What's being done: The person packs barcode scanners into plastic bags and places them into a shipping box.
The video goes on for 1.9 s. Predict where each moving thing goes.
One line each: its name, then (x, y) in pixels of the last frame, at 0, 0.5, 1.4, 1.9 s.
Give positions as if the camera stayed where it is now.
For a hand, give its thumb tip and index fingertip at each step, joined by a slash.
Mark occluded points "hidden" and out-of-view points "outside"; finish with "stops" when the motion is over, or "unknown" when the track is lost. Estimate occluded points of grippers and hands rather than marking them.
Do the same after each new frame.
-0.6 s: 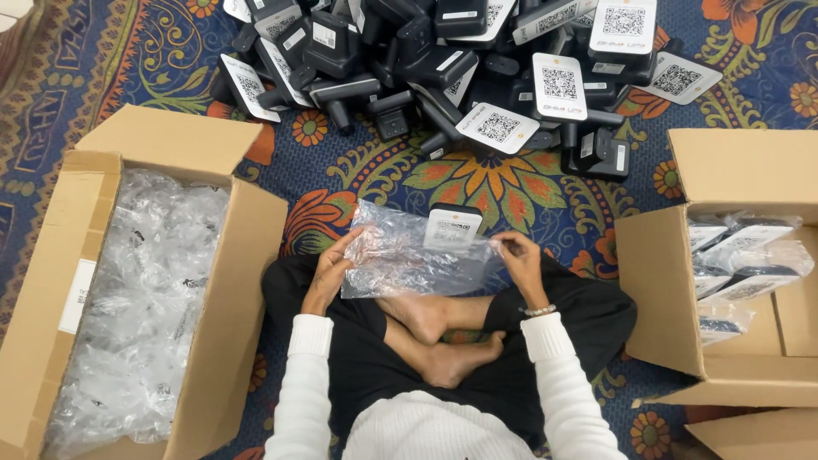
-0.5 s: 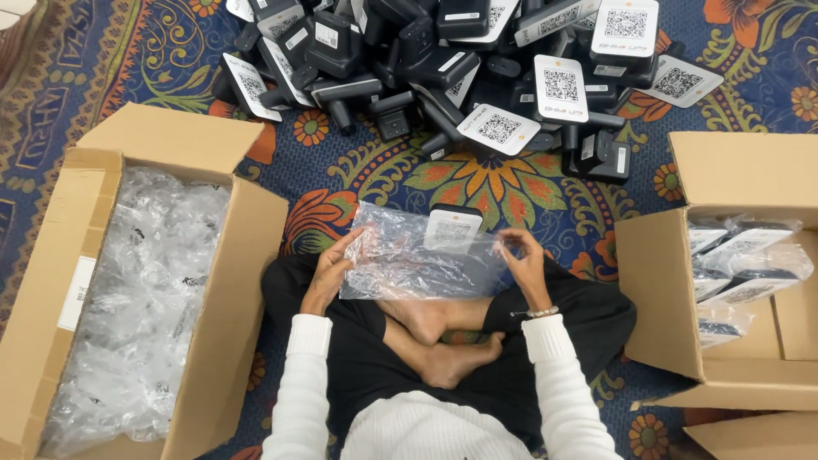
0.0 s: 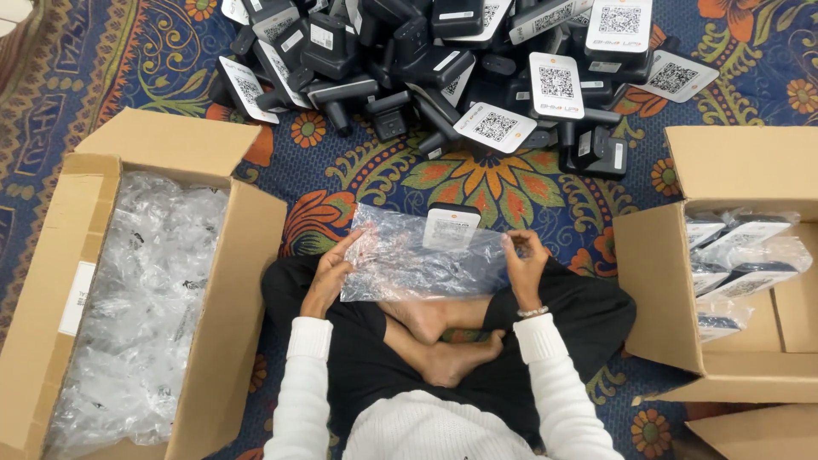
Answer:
clear plastic bag: (424, 258) (417, 246) (399, 256) (384, 251)
left hand: (353, 269)/(361, 233) (348, 244)/(357, 220) (414, 274)/(416, 269) (408, 275)/(406, 240)
right hand: (504, 237)/(511, 233) (500, 242)/(509, 237) (452, 238)/(453, 225) (439, 224)/(445, 193)

